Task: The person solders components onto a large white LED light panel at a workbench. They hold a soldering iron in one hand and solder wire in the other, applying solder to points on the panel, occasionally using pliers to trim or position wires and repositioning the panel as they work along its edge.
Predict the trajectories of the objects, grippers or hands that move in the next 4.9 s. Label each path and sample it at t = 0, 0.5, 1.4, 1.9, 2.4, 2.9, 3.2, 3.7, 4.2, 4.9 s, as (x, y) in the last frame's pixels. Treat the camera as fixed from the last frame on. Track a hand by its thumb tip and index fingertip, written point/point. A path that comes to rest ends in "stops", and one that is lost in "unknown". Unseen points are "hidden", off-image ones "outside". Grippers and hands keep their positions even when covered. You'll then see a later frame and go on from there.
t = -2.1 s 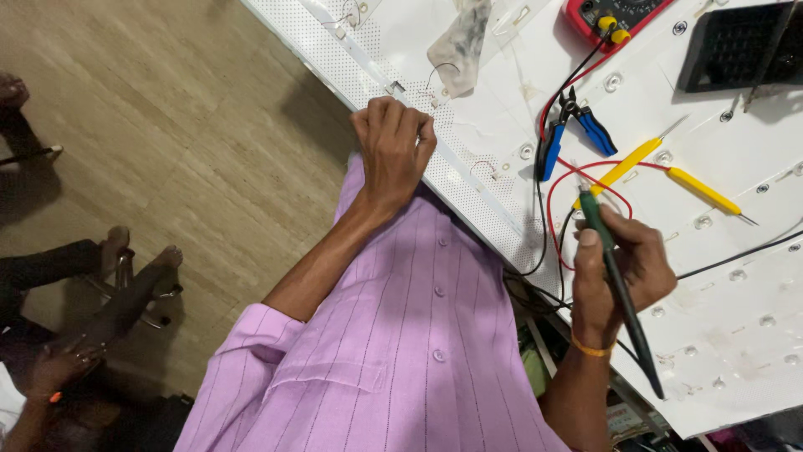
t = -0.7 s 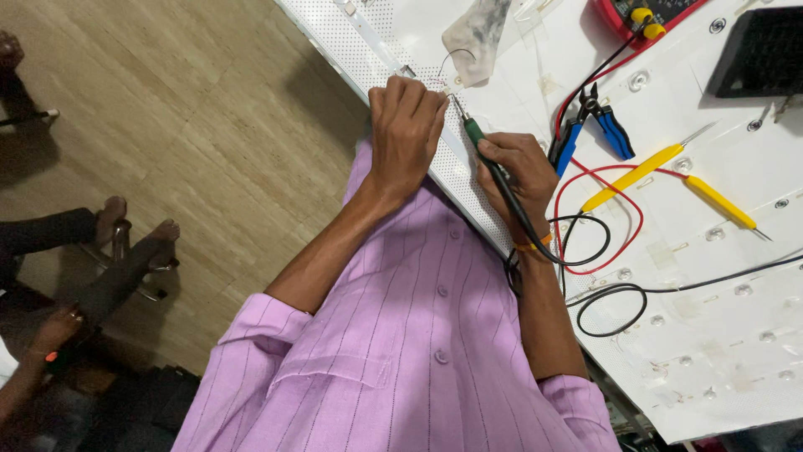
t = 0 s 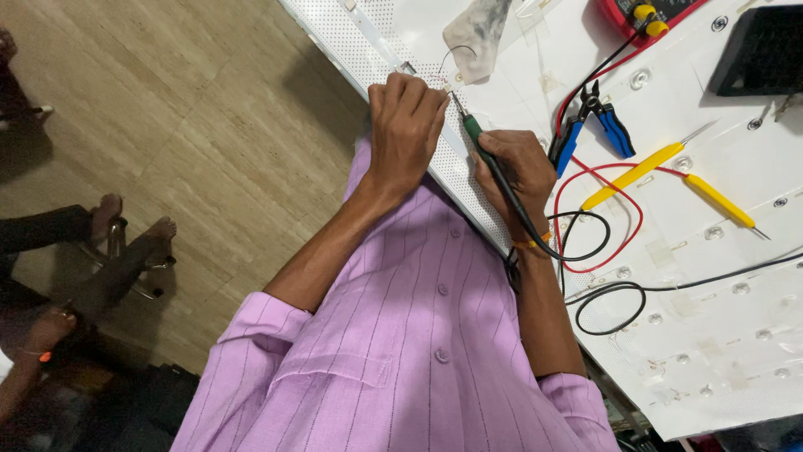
green and black soldering iron: (493, 167) (498, 163) (515, 166) (550, 199) (484, 189) (447, 180) (460, 156) (439, 111) (410, 120) (580, 153)
short thin wire piece: hidden hidden hidden hidden hidden outside outside (390, 43) (382, 78) (390, 18)
left hand: (449, 103)/(444, 97) (448, 103)/(445, 98) (445, 130)/(414, 97) outside outside outside outside (365, 46)/(368, 36) (363, 82)/(367, 72) (378, 14)/(390, 20)
right hand: (475, 155)/(483, 139) (484, 152)/(496, 137) (501, 155)/(516, 141) (535, 183)/(561, 175) (476, 178)/(500, 177) (439, 169)/(466, 166) (449, 155)/(488, 134) (405, 67)/(436, 77) (394, 90)/(412, 90) (534, 130)/(598, 127)

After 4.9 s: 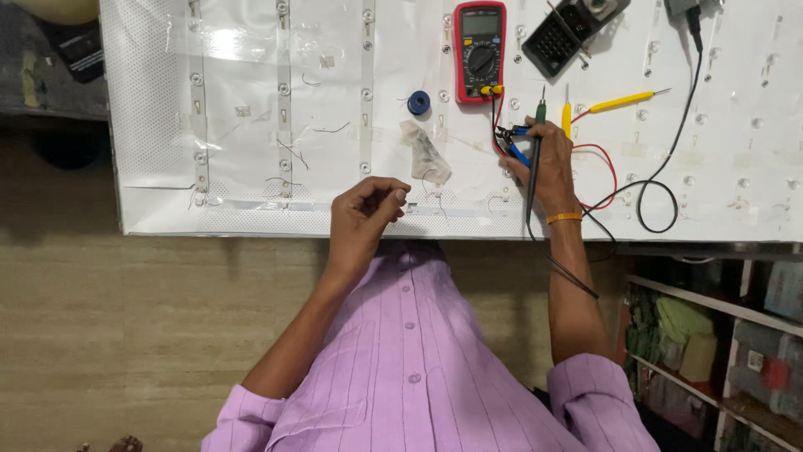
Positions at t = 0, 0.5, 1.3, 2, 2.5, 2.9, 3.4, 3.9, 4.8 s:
green and black soldering iron: (536, 151) (556, 172) (465, 208) (455, 229) (463, 225) (468, 219) (454, 215) (466, 214) (450, 222)
blue-handled cutting pliers: (516, 139) (522, 170) (440, 207) (431, 231) (444, 231) (449, 227) (436, 225) (449, 224) (432, 231)
short thin wire piece: (406, 191) (414, 174) (420, 192) (411, 216) (396, 215) (381, 182) (394, 195) (420, 218) (411, 214)
left hand: (402, 194)/(406, 192) (407, 178)/(411, 176) (411, 196)/(414, 186) (408, 219)/(399, 218) (399, 222)/(392, 216) (372, 189)/(378, 180) (387, 195)/(391, 187) (410, 231)/(410, 214) (404, 218)/(406, 211)
right hand: (501, 165)/(530, 133) (511, 179)/(553, 164) (429, 210)/(456, 204) (416, 232)/(455, 227) (423, 228)/(458, 219) (426, 226)/(465, 213) (412, 214)/(448, 207) (426, 221)/(460, 206) (416, 231)/(436, 211)

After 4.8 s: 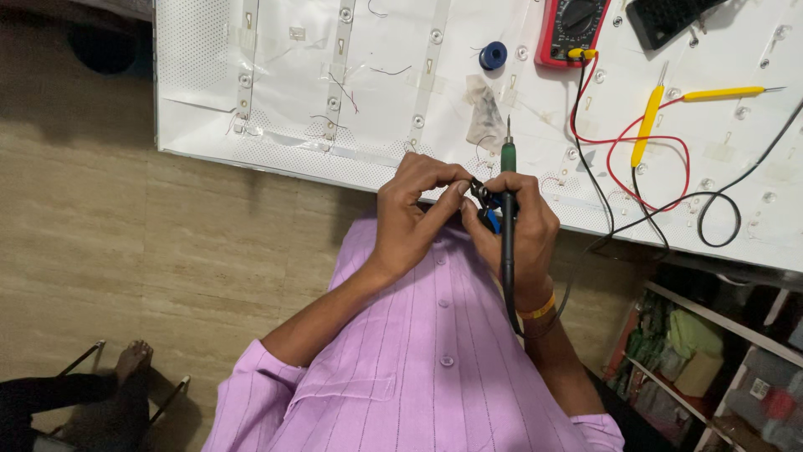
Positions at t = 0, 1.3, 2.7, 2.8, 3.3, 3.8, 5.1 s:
green and black soldering iron: (508, 198) (586, 166) (533, 106) (523, 132) (500, 137) stops
blue-handled cutting pliers: (487, 205) (574, 165) (593, 137) stops
short thin wire piece: (469, 182) (468, 144) (458, 70) stops
left hand: (460, 185)/(463, 177) (462, 149)/(463, 148) (455, 74)/(452, 70) (457, 77)/(454, 72) stops
right hand: (467, 201)/(496, 184) (553, 158)/(585, 147) (511, 116)/(509, 93) (512, 132)/(508, 111) (489, 133)/(497, 116) stops

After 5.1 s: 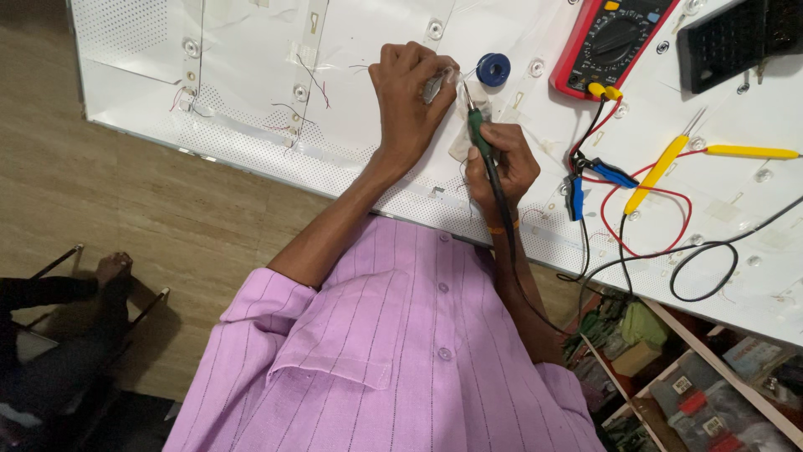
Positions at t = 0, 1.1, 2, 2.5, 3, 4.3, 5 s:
green and black soldering iron: (484, 156) (515, 149) (496, 139) (494, 133) (479, 162) stops
short thin wire piece: (459, 72) (468, 116) (449, 133) (456, 119) (454, 81) stops
left hand: (456, 78)/(453, 69) (448, 112)/(444, 110) (441, 128)/(442, 124) (451, 121)/(449, 122) (448, 87)/(447, 78) stops
right hand: (477, 149)/(486, 129) (471, 132)/(508, 135) (454, 138)/(488, 124) (461, 123)/(490, 116) (469, 147)/(488, 127) (464, 141)/(480, 123) (463, 139)/(479, 121)

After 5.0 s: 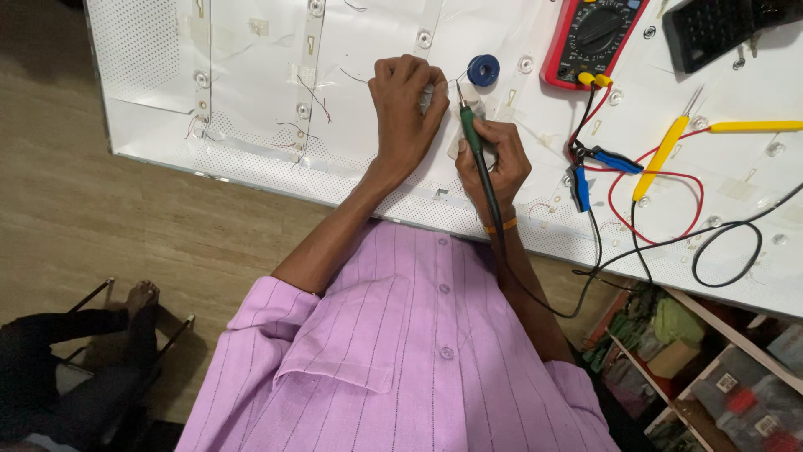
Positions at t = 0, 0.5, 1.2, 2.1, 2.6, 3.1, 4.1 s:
green and black soldering iron: (478, 156) (495, 172) (694, 395) (723, 160) (709, 220) (622, 266) (611, 253)
blue-handled cutting pliers: (592, 167) (592, 167) (592, 167) (719, 149) (744, 204) stops
short thin wire piece: (449, 83) (441, 85) (489, 168) (540, 205) (544, 194) stops
left hand: (446, 87)/(440, 83) (437, 91)/(433, 88) (482, 172)/(479, 164) (530, 209)/(531, 200) (537, 199)/(542, 190) (540, 207)/(544, 197) (538, 197)/(542, 194)
right hand: (464, 139)/(477, 121) (482, 161)/(498, 140) (743, 393)/(746, 360) (657, 151)/(728, 143) (682, 215)/(699, 201) (611, 252)/(615, 237) (587, 242)/(591, 234)

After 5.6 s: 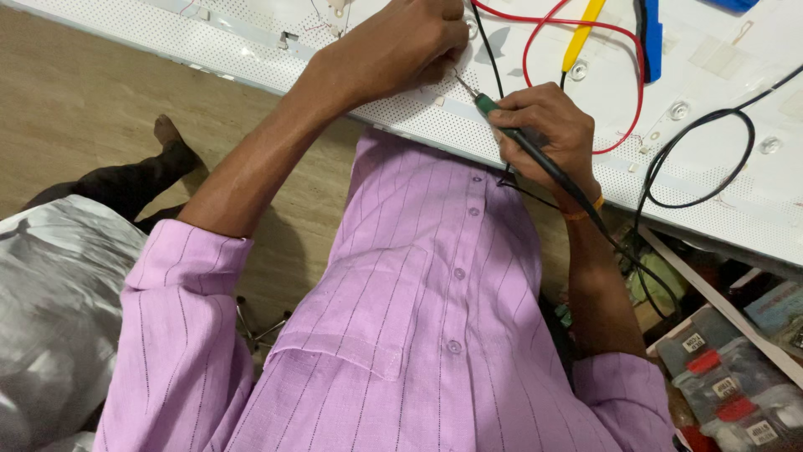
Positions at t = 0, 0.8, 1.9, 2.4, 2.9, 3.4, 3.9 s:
green and black soldering iron: (524, 143) (529, 144) (544, 145) (534, 170) (459, 181) (444, 174) (439, 168)
short thin wire piece: (452, 63) (454, 65) (496, 130) (458, 52) (456, 60) stops
left hand: (447, 64)/(446, 52) (443, 67)/(442, 53) (490, 129)/(492, 112) (448, 61)/(447, 49) (444, 62)/(441, 53) (447, 62)/(450, 55) (449, 64)/(451, 55)
right hand: (498, 128)/(497, 118) (505, 131)/(505, 117) (494, 132)/(530, 136) (520, 168)/(517, 156) (450, 163)/(469, 162) (435, 155)/(453, 151) (430, 149)/(449, 146)

